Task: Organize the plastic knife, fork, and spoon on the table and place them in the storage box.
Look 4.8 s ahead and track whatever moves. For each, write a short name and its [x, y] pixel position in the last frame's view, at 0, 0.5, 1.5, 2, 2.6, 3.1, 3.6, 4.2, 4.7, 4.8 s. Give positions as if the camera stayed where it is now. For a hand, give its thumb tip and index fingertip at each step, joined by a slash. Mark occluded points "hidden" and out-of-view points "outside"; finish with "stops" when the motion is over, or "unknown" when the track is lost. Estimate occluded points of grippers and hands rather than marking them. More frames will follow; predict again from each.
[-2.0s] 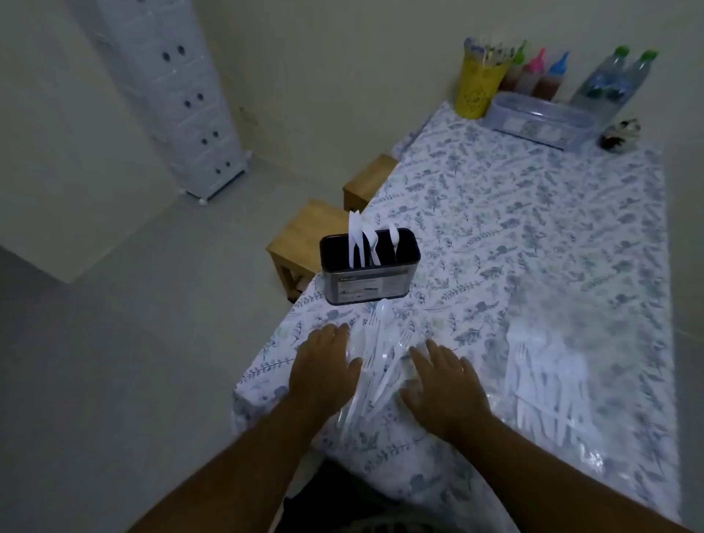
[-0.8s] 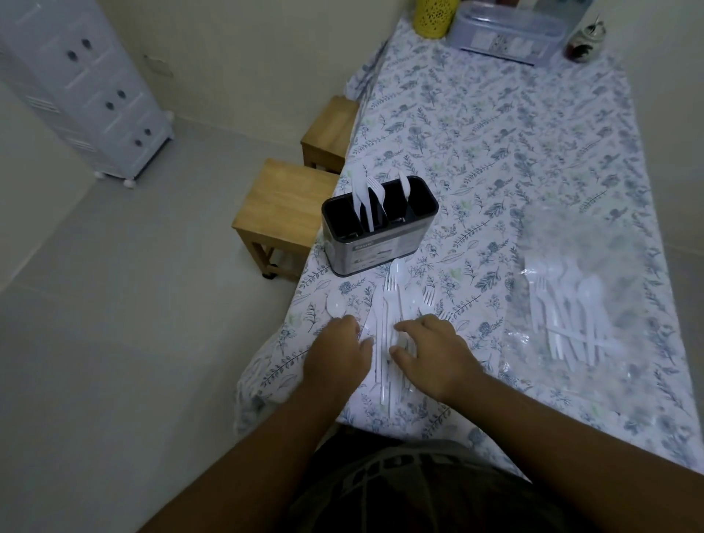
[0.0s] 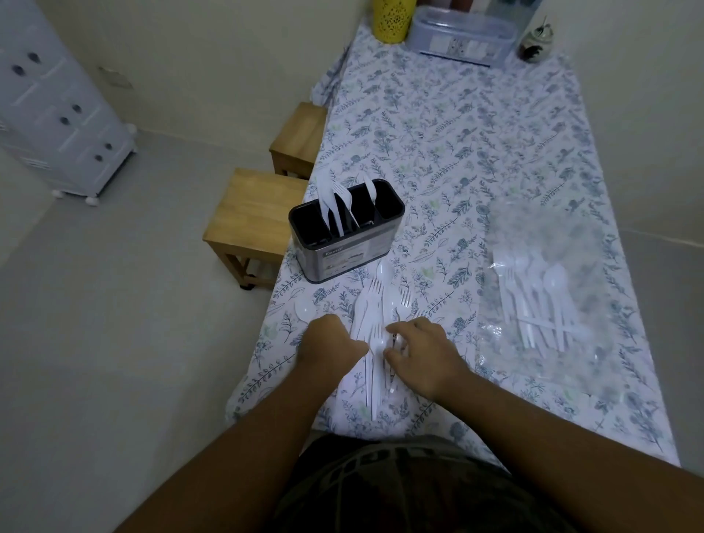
bunch of white plastic knives: [363, 324] [390, 341] [404, 345] [401, 348] [408, 348] [411, 349] [404, 347] [394, 342] [409, 345] [415, 343]
left hand: [364, 345]/[345, 345] [386, 354]/[380, 351] [363, 353]/[350, 347] [356, 340]/[351, 350] [375, 353]/[381, 339] [365, 352]/[358, 345] [364, 358]/[349, 358] [386, 347]/[379, 345] [392, 350]/[384, 353] [388, 346]/[379, 352]
right hand: [387, 346]/[388, 324] [385, 330]/[382, 346] [400, 332]/[390, 338] [391, 333]/[384, 339] [394, 330]/[393, 340] [399, 335]/[397, 342] [395, 354]/[390, 347] [384, 333]/[378, 341] [401, 333]/[395, 342] [408, 329]/[406, 342]

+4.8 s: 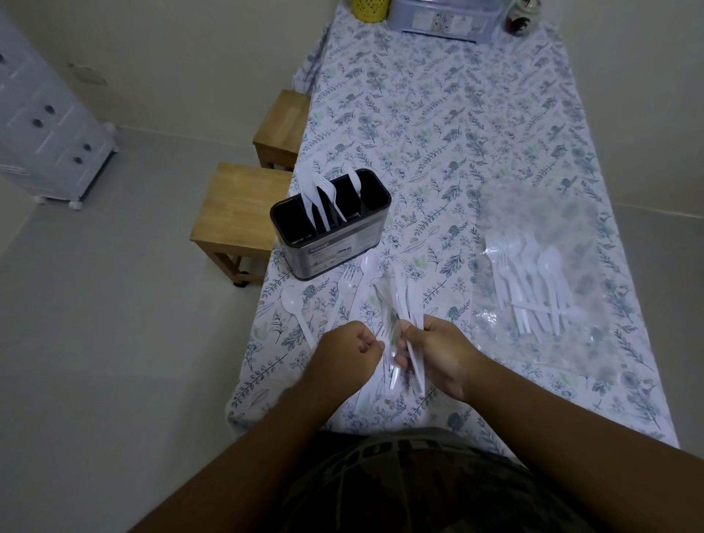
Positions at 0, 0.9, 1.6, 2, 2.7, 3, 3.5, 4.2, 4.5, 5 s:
bunch of white plastic knives: [409, 335] [458, 345] [453, 339] [420, 326] [398, 316] [391, 313] [326, 158] [311, 201] stops
left hand: [381, 342]/[372, 348] [397, 327]/[387, 329] [374, 342]/[376, 344] [397, 325]/[397, 330] [387, 319]/[391, 339] [383, 321]/[386, 320] [323, 176]/[330, 181] [303, 217]/[313, 221] [307, 301]/[308, 306] [329, 323]/[329, 321]
right hand: [400, 323]/[399, 336] [451, 347]/[437, 338] [459, 351]/[444, 349] [418, 336]/[405, 332] [394, 330]/[404, 339] [388, 327]/[396, 339] [326, 179]/[320, 166] [333, 223]/[343, 228] [359, 255]/[364, 260] [399, 326]/[403, 339]

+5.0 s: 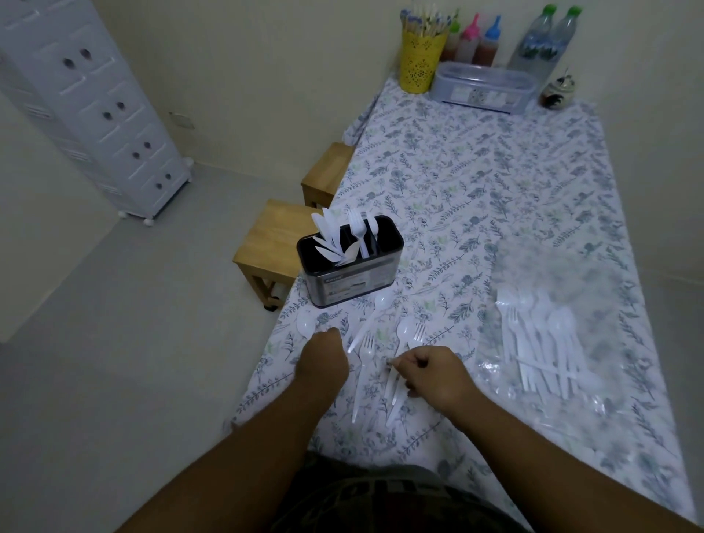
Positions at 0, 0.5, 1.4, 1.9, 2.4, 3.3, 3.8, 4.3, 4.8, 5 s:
white plastic fork: [362, 376] [369, 355] [427, 403] [464, 409] [451, 406] [436, 399] [439, 395] [438, 386] [414, 349] [399, 253]
white plastic fork: [398, 404] [430, 393] [480, 413] [531, 420] [511, 418] [481, 408] [480, 398] [483, 388] [457, 348] [447, 241]
white plastic fork: [415, 342] [415, 342] [415, 342] [415, 342] [415, 342] [415, 342] [420, 339] [440, 386] [415, 349] [400, 253]
left hand: [336, 350]/[336, 348] [388, 382]/[381, 388] [430, 375]/[431, 385] [408, 377]/[406, 379] [421, 397]/[415, 394] [428, 397]/[433, 383] [420, 363]/[415, 358] [440, 379]/[445, 371] [412, 343]/[415, 334] [391, 267]/[399, 252]
right hand: [397, 361]/[399, 375] [415, 355]/[405, 363] [433, 364]/[423, 373] [463, 374]/[452, 378] [451, 395]/[442, 383] [441, 386]/[436, 370] [436, 383]/[436, 363] [438, 375]/[439, 370] [407, 343]/[415, 352] [389, 261]/[403, 268]

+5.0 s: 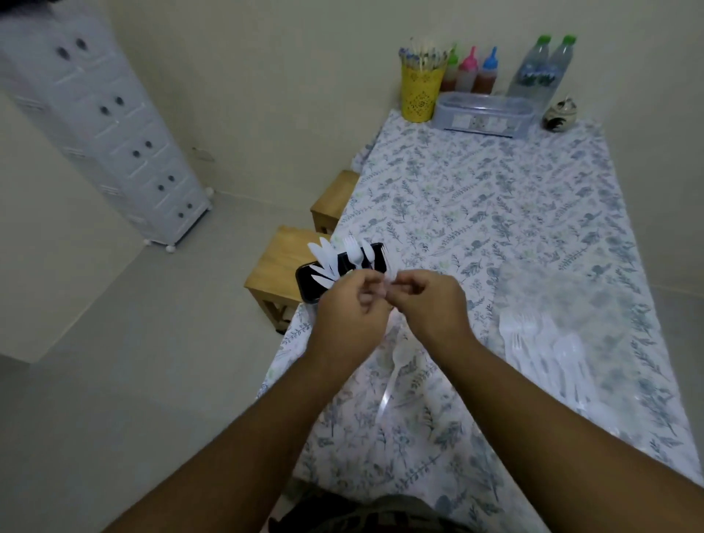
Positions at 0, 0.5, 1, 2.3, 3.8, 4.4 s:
white plastic spoon: [311, 372] [311, 372] [311, 372] [436, 411] [395, 254] [381, 260]
white plastic spoon: [372, 341] [372, 341] [372, 341] [379, 334] [395, 254] [381, 260]
white plastic spoon: [394, 376] [394, 376] [394, 376] [446, 412] [395, 253] [380, 258]
white plastic fork: [388, 280] [363, 254] [353, 273] [353, 273] hidden hidden
white plastic fork: [388, 280] [361, 253] hidden hidden hidden hidden
white plastic fork: [388, 280] [361, 254] hidden hidden hidden hidden
left hand: [378, 295]/[386, 279] [340, 259]/[354, 264] [318, 364]/[304, 372] [393, 374]/[391, 376] [384, 240]/[391, 230] [372, 250]/[374, 241]
right hand: [377, 289]/[391, 296] [353, 259]/[365, 272] [383, 347]/[381, 333] [432, 384]/[426, 387] [395, 248]/[398, 241] [385, 257]/[393, 252]

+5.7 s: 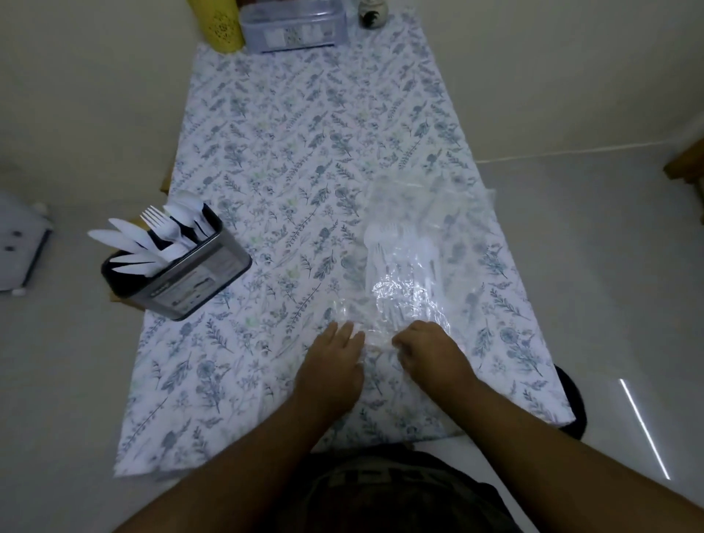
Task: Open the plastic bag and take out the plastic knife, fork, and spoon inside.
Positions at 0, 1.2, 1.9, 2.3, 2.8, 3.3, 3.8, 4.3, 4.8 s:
clear plastic bag: [416, 264] [410, 275] [383, 286] [392, 295] [403, 294] [405, 285] [404, 291] [398, 291] [405, 294]
bunch of mixed white plastic cutlery: [404, 275] [404, 275] [404, 275] [368, 289] [372, 302] [359, 307] [353, 313] [324, 324] [324, 324]
left hand: [361, 362]/[358, 329] [357, 389]/[374, 345] [325, 364]/[328, 358] [329, 334]/[332, 311] [325, 340]/[326, 328] [305, 341]/[305, 321] [358, 327]/[330, 278] [333, 342]/[314, 303] [292, 362]/[303, 337]
right hand: [407, 353]/[400, 352] [387, 322]/[382, 314] [373, 296]/[368, 288] [393, 295]/[385, 284] [416, 281]/[405, 274] [408, 263]/[398, 255] [391, 264]/[377, 255] [399, 280]/[383, 258] [317, 382]/[333, 353]

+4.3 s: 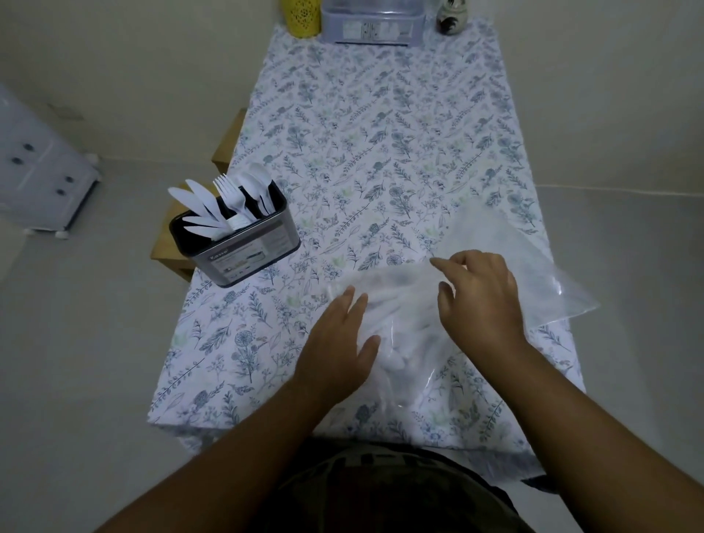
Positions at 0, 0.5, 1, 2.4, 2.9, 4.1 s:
clear plastic bag: [451, 297] [458, 301] [455, 305] [455, 303] [446, 305] [440, 306]
bunch of mixed white plastic cutlery: [401, 319] [401, 319] [401, 319] [402, 318] [344, 328] [268, 310]
left hand: [377, 335]/[362, 293] [332, 346]/[343, 324] [356, 351]/[354, 341] [390, 328]/[387, 316] [328, 351]/[321, 339] [295, 334]/[271, 308]
right hand: [452, 287]/[441, 262] [354, 370]/[373, 345] [395, 330]/[386, 324] [424, 300]/[412, 293] [393, 304]/[386, 284] [358, 328]/[346, 309]

